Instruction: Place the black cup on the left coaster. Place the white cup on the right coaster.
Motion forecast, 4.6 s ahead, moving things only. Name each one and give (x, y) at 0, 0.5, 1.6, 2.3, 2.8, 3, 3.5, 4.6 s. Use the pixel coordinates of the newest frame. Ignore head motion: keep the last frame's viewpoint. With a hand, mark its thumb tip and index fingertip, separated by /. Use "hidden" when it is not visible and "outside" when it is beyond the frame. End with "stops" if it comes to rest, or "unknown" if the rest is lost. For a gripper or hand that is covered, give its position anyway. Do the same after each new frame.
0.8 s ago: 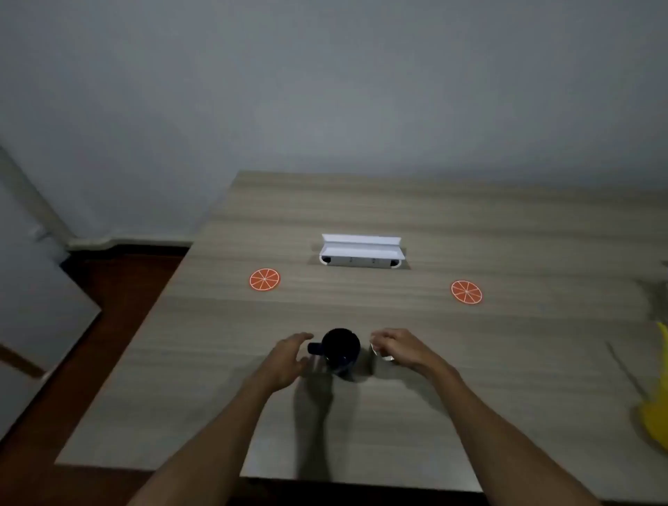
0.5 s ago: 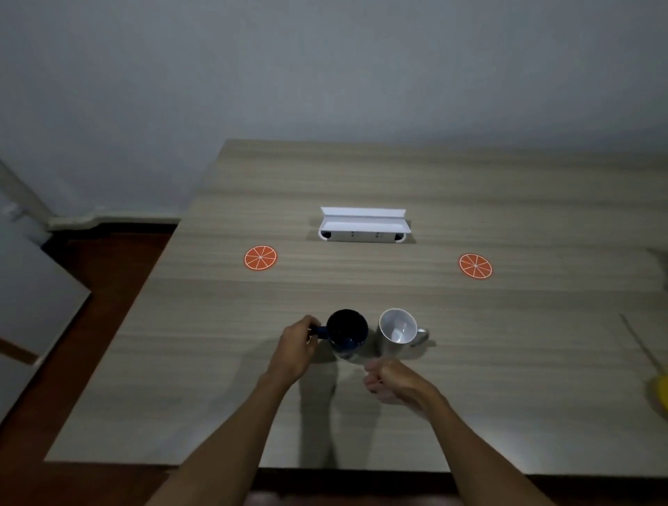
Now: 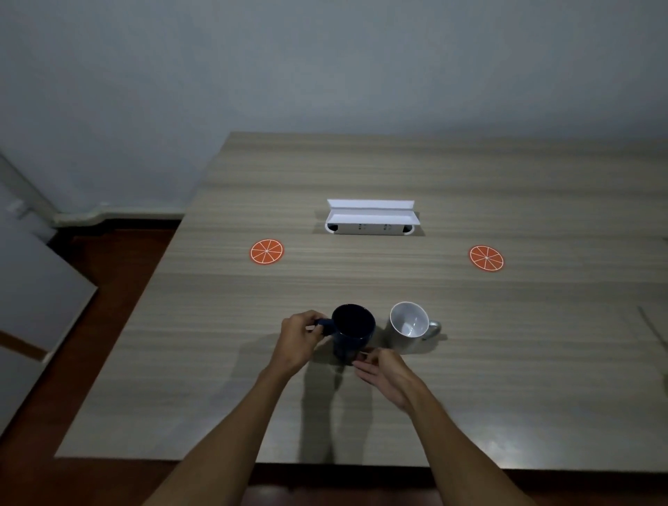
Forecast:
black cup: (352, 331) (322, 258) (254, 210) (259, 229) stops
left hand: (320, 326)/(327, 323) (290, 264)/(294, 258) (230, 218)/(235, 211) (238, 233)/(242, 228) (236, 235)/(234, 219) (244, 211)/(243, 200) (376, 307)/(364, 280) (389, 331)/(401, 334)
right hand: (369, 362)/(355, 353) (356, 271)/(340, 276) (283, 217)/(270, 229) (284, 232)/(278, 245) (293, 205)/(291, 212) (316, 190)/(312, 200) (449, 278)/(438, 280) (444, 318)/(440, 312)

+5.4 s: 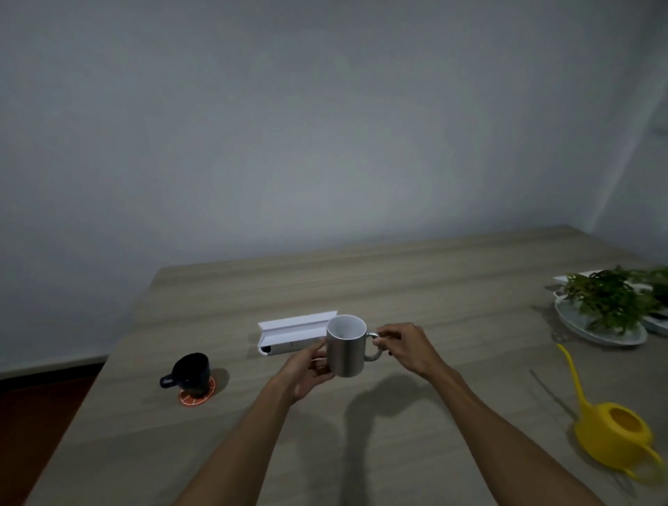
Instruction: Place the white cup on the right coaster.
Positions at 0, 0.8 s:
white cup: (345, 344) (409, 325)
left hand: (326, 341)/(334, 352) (397, 321)/(403, 325)
right hand: (375, 342)/(374, 340) (432, 321)/(430, 317)

